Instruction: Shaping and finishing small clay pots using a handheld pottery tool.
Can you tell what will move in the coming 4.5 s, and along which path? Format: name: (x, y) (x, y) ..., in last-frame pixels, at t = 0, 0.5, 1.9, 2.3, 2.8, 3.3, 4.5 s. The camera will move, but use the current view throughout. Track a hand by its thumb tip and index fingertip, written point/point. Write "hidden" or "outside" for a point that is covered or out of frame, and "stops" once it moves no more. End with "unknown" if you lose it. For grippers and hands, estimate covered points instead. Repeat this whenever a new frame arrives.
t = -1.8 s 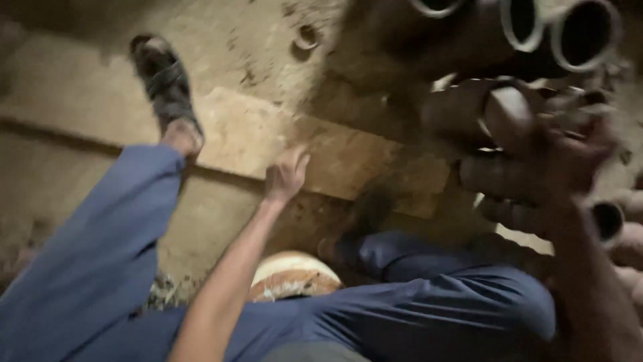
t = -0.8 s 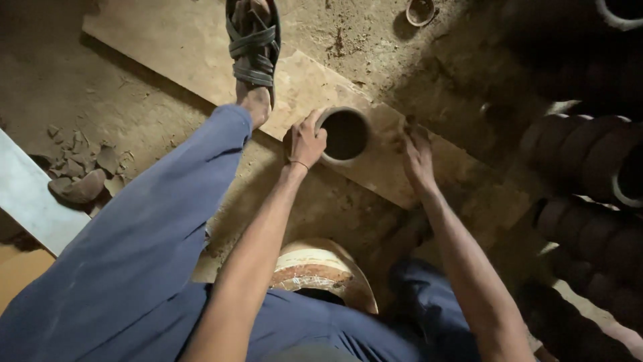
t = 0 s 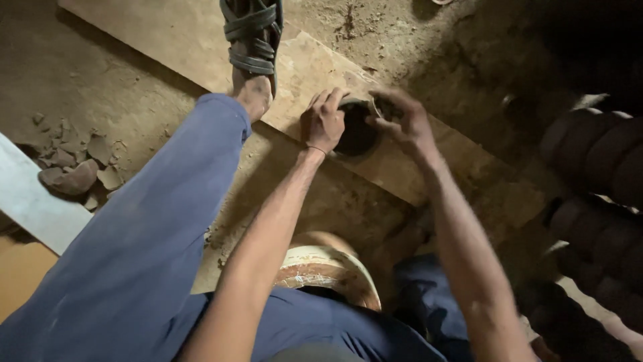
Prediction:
small clay pot: (352, 128) (346, 128) (352, 122) (358, 125) (358, 121) (366, 129) (365, 134)
ring-shaped scraping tool: (382, 108) (384, 156) (405, 130) (398, 120) (394, 142) (412, 123) (376, 111)
left hand: (336, 110)/(345, 93) (323, 126)/(304, 120) (339, 101)/(347, 76) (340, 109)/(352, 89) (336, 115)/(333, 99) (347, 115)/(334, 95) (347, 114)/(354, 95)
right hand: (365, 127)/(366, 96) (367, 149)/(390, 135) (381, 129)/(400, 112) (376, 127)/(393, 98) (372, 140)/(399, 125) (396, 119)/(419, 102) (378, 116)/(385, 87)

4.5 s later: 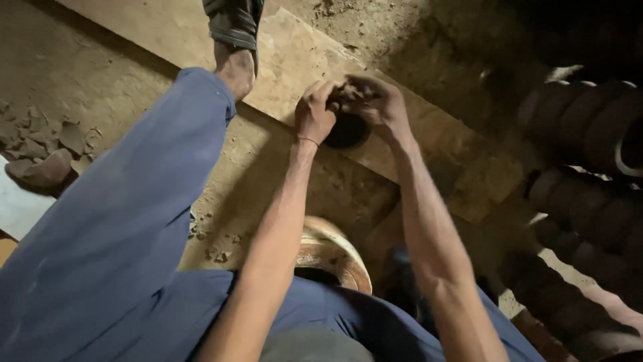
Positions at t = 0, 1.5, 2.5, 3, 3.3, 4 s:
ring-shaped scraping tool: (352, 96) (363, 90) (360, 81) (360, 82) (357, 79) (354, 78)
right hand: (354, 100)/(360, 71) (359, 95)/(350, 80) (353, 85)/(354, 80) (353, 83)/(352, 78) (349, 82)/(348, 77) (346, 82)/(346, 77)

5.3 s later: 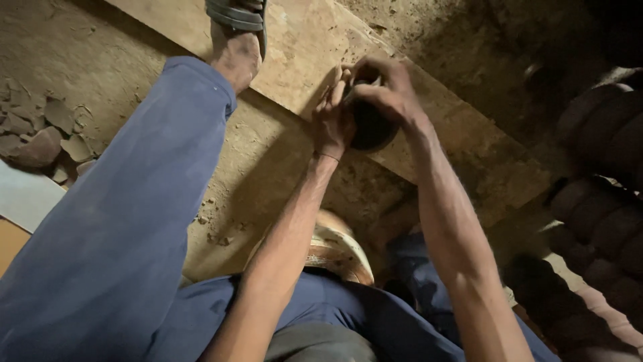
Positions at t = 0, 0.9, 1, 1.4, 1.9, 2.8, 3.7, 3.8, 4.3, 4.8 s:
small clay pot: (370, 119) (370, 115) (370, 115) (371, 116) (368, 117) (371, 119) (381, 100) (398, 125) (448, 191) (421, 316)
ring-shaped scraping tool: (366, 78) (397, 80) (399, 81) (398, 81) (413, 98) (367, 78) (425, 147) (428, 155) (431, 172) (437, 209)
left hand: (351, 95)/(346, 71) (355, 87)/(360, 72) (357, 87)/(360, 73) (355, 89)/(359, 73) (348, 95)/(347, 77) (353, 93)/(353, 77) (368, 91)/(359, 74) (384, 113)/(378, 89) (430, 193)/(425, 154) outside/(406, 341)
right hand: (359, 85)/(359, 75) (386, 83)/(385, 75) (390, 81)/(387, 74) (391, 82)/(386, 74) (404, 93)/(391, 87) (359, 78)/(363, 66) (429, 137)/(428, 137) (433, 135)/(431, 139) (516, 164)/(472, 151) (481, 193)/(417, 198)

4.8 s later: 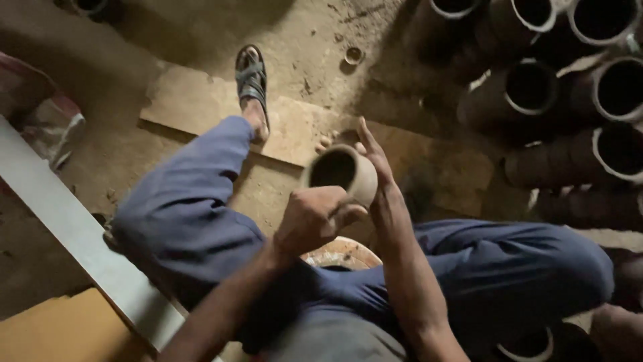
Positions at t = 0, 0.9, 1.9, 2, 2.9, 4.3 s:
small clay pot: (340, 179) (332, 236) (330, 249) stops
ring-shaped scraping tool: (347, 140) (372, 209) (357, 240) (355, 242) (357, 244) (351, 236)
left hand: (363, 213)/(344, 210) (323, 210)/(337, 217) (332, 223)/(320, 242) (332, 225)/(320, 244) (331, 214)/(321, 240) (326, 217)/(318, 243)
right hand: (364, 118)/(331, 137) (364, 225)/(360, 192) (344, 257)/(342, 232) (341, 260)/(340, 235) (344, 262)/(342, 233) (337, 250)/(337, 223)

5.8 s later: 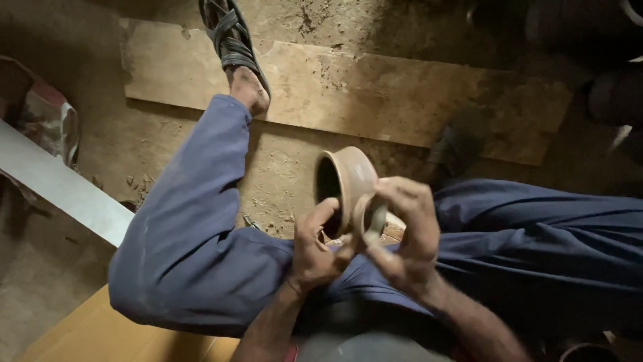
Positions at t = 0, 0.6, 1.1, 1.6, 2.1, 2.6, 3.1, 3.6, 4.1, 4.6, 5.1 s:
small clay pot: (345, 191) (347, 198) (343, 205) (343, 203) (365, 215) (361, 224) (358, 226) (364, 225) (359, 225) (358, 227) (352, 226)
ring-shaped scraping tool: (371, 221) (360, 226) (352, 259) (394, 191) (384, 209) (372, 232) (368, 227) (376, 235) (379, 246) (389, 267) (372, 250)
left hand: (363, 235)/(346, 209) (308, 191)/(359, 197) (313, 178)/(335, 184) (306, 178)/(325, 193) (355, 247)/(353, 242) (336, 205)/(340, 224) (339, 208)/(353, 210) (346, 212)/(358, 208) (343, 210)/(351, 215) (335, 206)/(338, 222) (330, 199)/(335, 223)
right hand: (361, 234)/(375, 191) (337, 247)/(355, 195) (337, 248)/(347, 235) (399, 183)/(389, 179) (397, 175)/(374, 178) (354, 242)/(376, 197) (348, 242)/(367, 198) (354, 254)/(371, 209) (357, 261)/(374, 218) (361, 273)/(379, 235) (341, 247)/(372, 221)

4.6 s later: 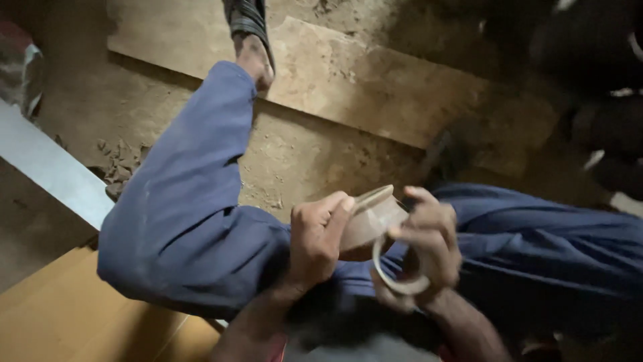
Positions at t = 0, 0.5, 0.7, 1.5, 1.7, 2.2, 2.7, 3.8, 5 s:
small clay pot: (370, 221) (361, 220) (361, 220) (377, 218) (378, 235) (378, 228) (373, 225) (374, 226) (362, 228)
ring-shaped scraping tool: (402, 263) (384, 246) (384, 244) (386, 186) (387, 174) (400, 173) (393, 238) (389, 244) (386, 252)
left hand: (347, 199)/(346, 216) (339, 193)/(340, 217) (338, 191)/(342, 216) (333, 211)/(332, 229) (359, 263)/(345, 263) (367, 230)/(349, 244) (359, 213)/(370, 213) (359, 214)/(372, 210) (339, 199)/(334, 224)
right hand: (372, 269)/(394, 230) (350, 241)/(388, 216) (349, 242)/(385, 215) (405, 192)/(395, 180) (400, 183)/(379, 173) (421, 174)/(398, 157) (368, 245)/(400, 202) (362, 257)/(383, 213) (358, 254)/(383, 223)

